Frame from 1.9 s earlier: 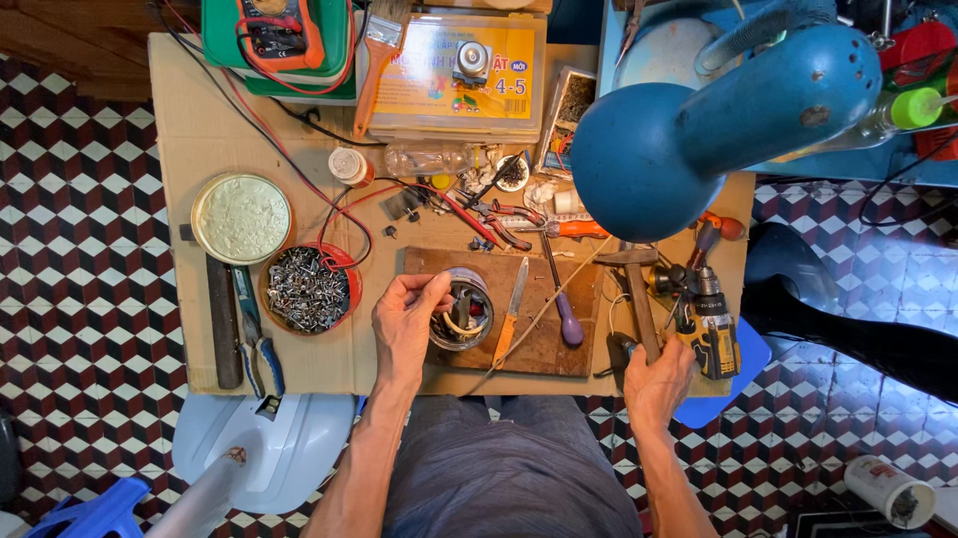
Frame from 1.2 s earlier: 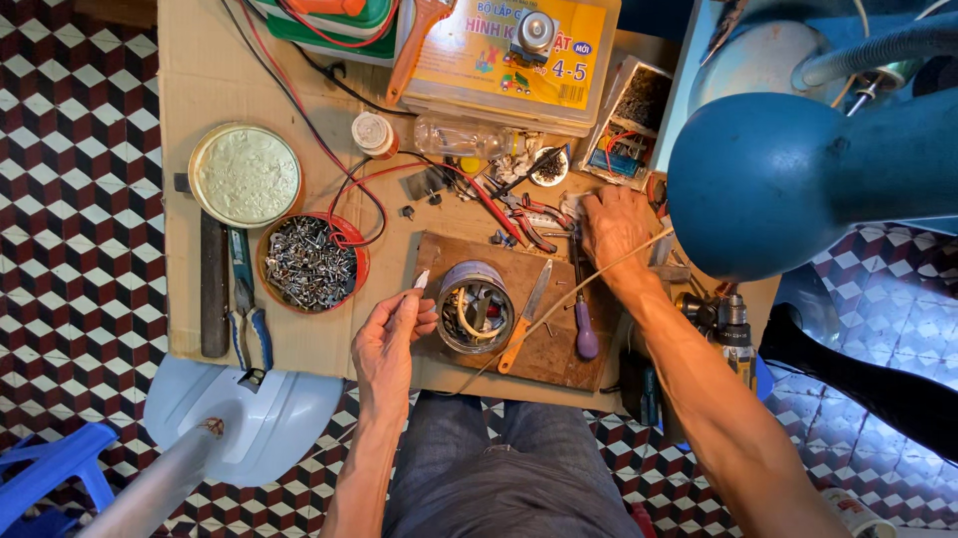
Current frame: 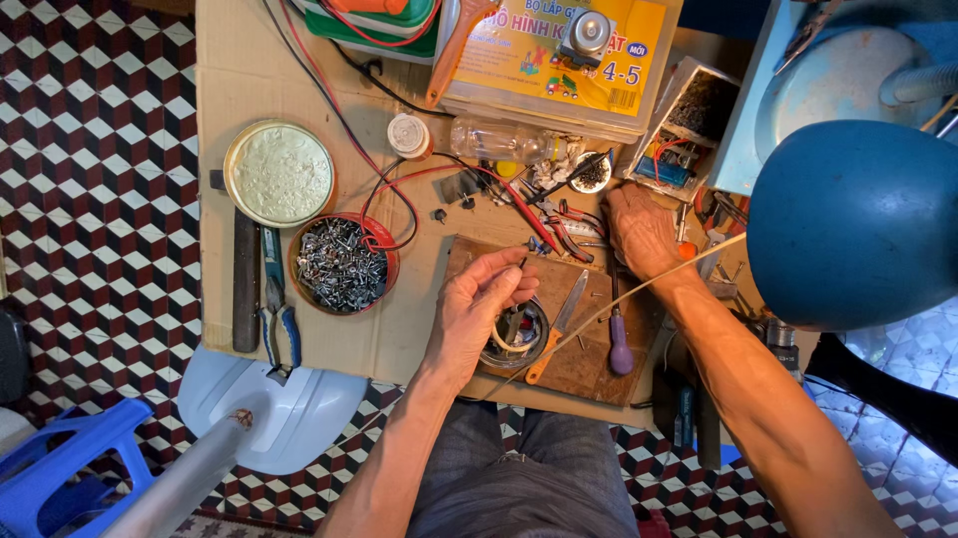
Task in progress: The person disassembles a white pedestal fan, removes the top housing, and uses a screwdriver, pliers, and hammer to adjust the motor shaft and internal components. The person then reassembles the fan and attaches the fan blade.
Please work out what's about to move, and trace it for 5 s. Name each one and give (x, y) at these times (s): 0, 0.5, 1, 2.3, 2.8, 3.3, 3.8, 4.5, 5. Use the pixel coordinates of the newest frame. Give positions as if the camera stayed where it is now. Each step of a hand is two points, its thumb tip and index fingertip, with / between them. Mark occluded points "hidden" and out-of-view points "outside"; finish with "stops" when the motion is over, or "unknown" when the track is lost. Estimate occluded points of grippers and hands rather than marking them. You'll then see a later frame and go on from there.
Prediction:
white pedestal fan: (225, 441) (225, 441) (225, 441) outside outside outside outside outside outside
small dark metal pin: (522, 263) (528, 286) (579, 372) hidden hidden hidden hidden hidden hidden
left hand: (512, 274)/(522, 255) (522, 297)/(522, 267) (466, 275)/(458, 270) outside outside outside outside outside outside
right hand: (620, 214)/(617, 205) (680, 281)/(690, 273) (593, 380)/(585, 364) outside outside outside outside outside outside

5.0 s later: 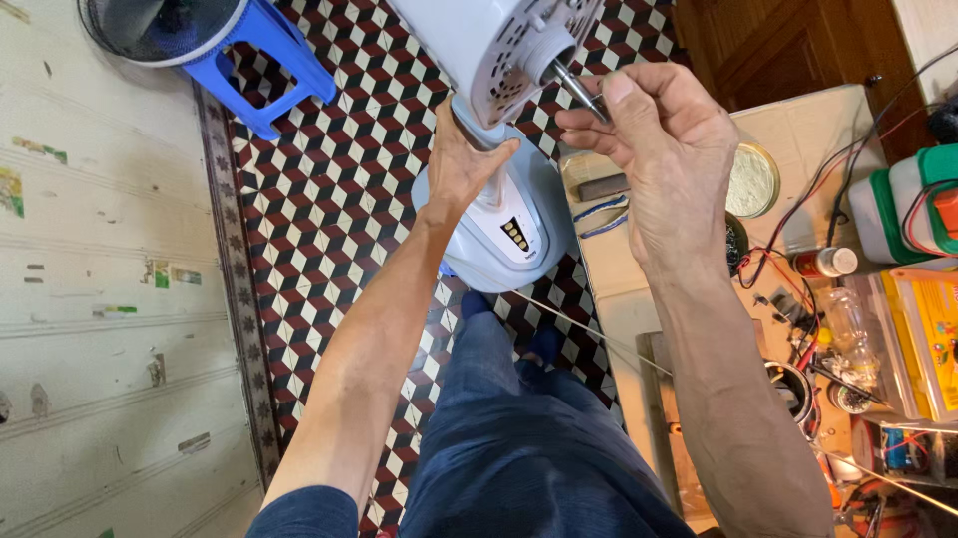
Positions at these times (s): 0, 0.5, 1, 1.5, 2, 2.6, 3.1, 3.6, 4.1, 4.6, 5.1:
white pedestal fan: (491, 45) outside (501, 44) (506, 44) (518, 33) (506, 89) (498, 85) stops
left hand: (518, 150)/(462, 98) (523, 150)/(469, 103) (532, 179)/(476, 129) (528, 175)/(473, 135) (530, 191)/(481, 156) (550, 198)/(503, 165) (595, 255)/(612, 233) (609, 229)/(615, 200) (613, 230)/(621, 204) stops
right hand: (621, 86)/(604, 85) (643, 97)/(619, 99) (660, 125)/(635, 123) (646, 128)/(627, 129) (660, 157)/(635, 151) (664, 157)/(642, 150) (641, 180)/(625, 173) (630, 188)/(618, 179) (630, 198)/(626, 191) (651, 183)/(629, 178) (637, 205)/(629, 194)

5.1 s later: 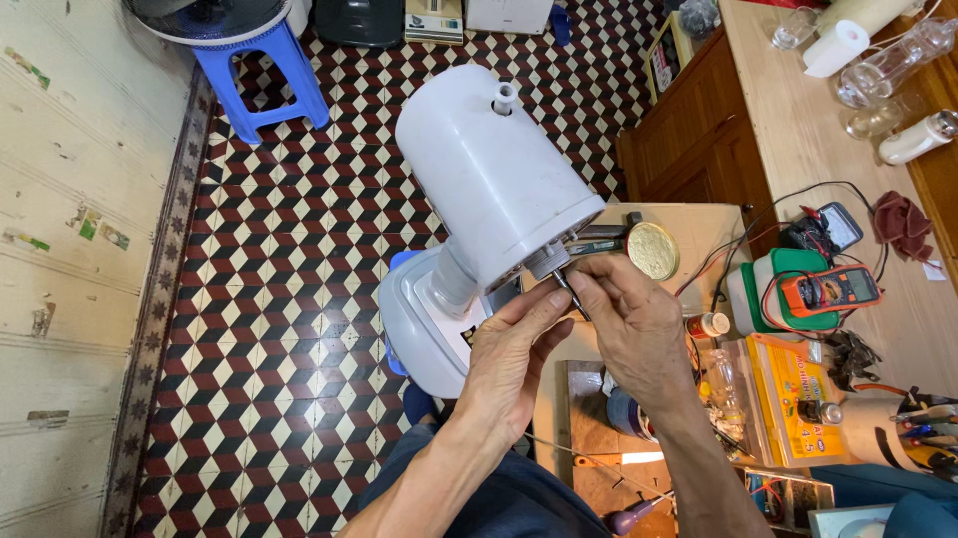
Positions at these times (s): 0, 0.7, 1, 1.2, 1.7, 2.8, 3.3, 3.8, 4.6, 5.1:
red and black needle-nose pliers: (688, 461) (688, 461) (688, 461) (688, 461) (688, 461) (688, 461) (688, 461) (688, 461) (672, 438) (730, 477)
small dark metal pin: hidden (570, 277) (641, 282) hidden hidden hidden hidden hidden hidden hidden
left hand: (557, 301)/(565, 286) (554, 298)/(555, 291) (551, 291)/(558, 288) (534, 282)/(547, 280) (544, 278)/(551, 288) (623, 508)/(616, 508) (627, 482)/(627, 476) (633, 502)/(629, 482) (573, 384)/(567, 372) (629, 318)/(641, 300)
right hand: (578, 282)/(573, 274) (592, 273)/(575, 265) (661, 298)/(647, 280) (769, 384)/(753, 365) outside outside outside outside (671, 446)/(689, 448) (755, 469)/(740, 482)

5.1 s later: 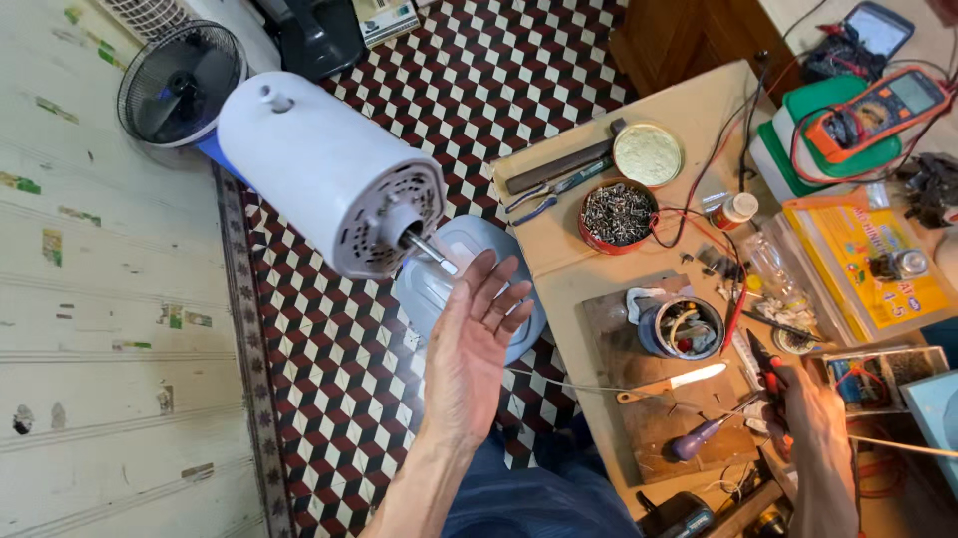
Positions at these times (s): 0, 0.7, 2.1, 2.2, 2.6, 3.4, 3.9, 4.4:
red and black needle-nose pliers: (768, 377) (506, 235) (431, 240) (445, 233) (467, 226) (709, 325) (696, 440) (745, 449)
left hand: (460, 291)/(490, 260) (385, 286)/(390, 274) (361, 319)/(372, 284) (362, 319)/(371, 286) (342, 310)/(366, 291) (513, 331)/(525, 339) (651, 404)/(648, 410) (675, 361)/(675, 370)
right hand: (785, 362)/(773, 381) (454, 294)/(450, 218) (406, 282)/(347, 262) (417, 281)/(359, 247) (397, 290)/(394, 252) (639, 331)/(653, 321) (680, 430)/(686, 430) (751, 412)/(757, 416)

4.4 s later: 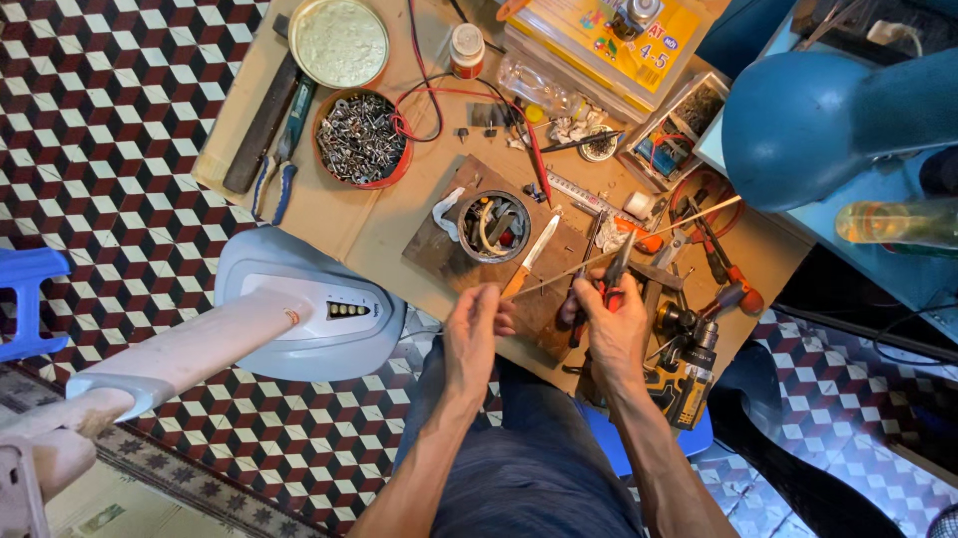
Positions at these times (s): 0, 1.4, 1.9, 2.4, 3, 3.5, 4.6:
red and black needle-nose pliers: (609, 288) (589, 217) (509, 211) (306, 397) outside outside outside
small dark metal pin: hidden hidden (432, 222) (226, 444) hidden hidden hidden
left hand: (491, 292)/(502, 291) (486, 168)/(478, 162) (427, 247)/(403, 211) (218, 497)/(140, 484) outside outside outside
right hand: (582, 285)/(590, 281) (571, 209)/(574, 212) (470, 220)/(467, 201) (279, 421)/(269, 397) outside outside outside

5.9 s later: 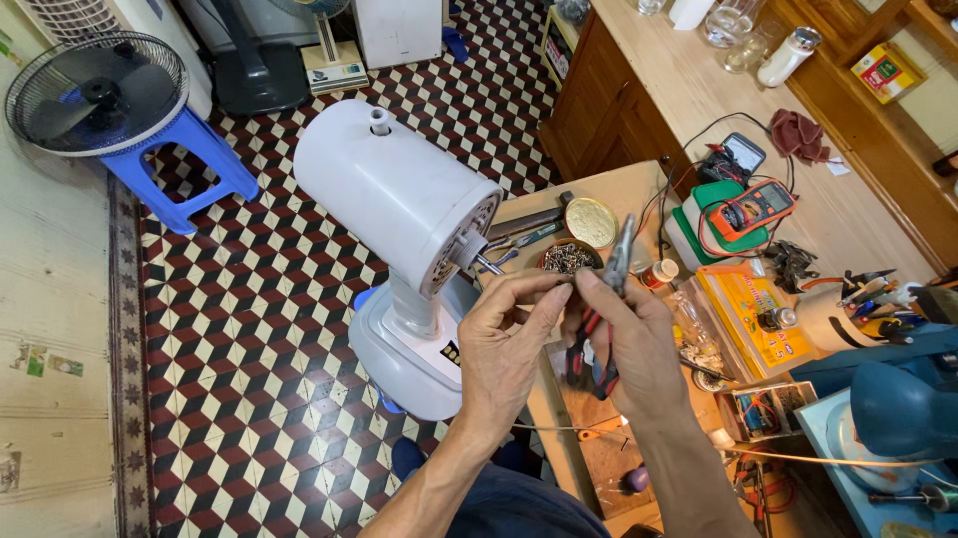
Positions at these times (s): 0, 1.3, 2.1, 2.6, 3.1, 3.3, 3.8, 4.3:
red and black needle-nose pliers: (606, 296) (603, 279) (557, 257) (534, 262) (551, 255) (542, 257) (535, 257) (746, 456)
left hand: (564, 296)/(566, 277) (544, 295)/(544, 277) (507, 287)/(516, 271) (508, 288)/(518, 274) (508, 287)/(515, 272) (505, 286)/(514, 272) (503, 286)/(508, 273) (603, 370)/(609, 384)
right hand: (590, 280)/(572, 282) (575, 273)/(566, 272) (521, 260)/(526, 260) (512, 268)/(524, 257) (520, 261)/(526, 262) (513, 263)/(526, 262) (512, 261)/(534, 258) (734, 431)/(727, 434)

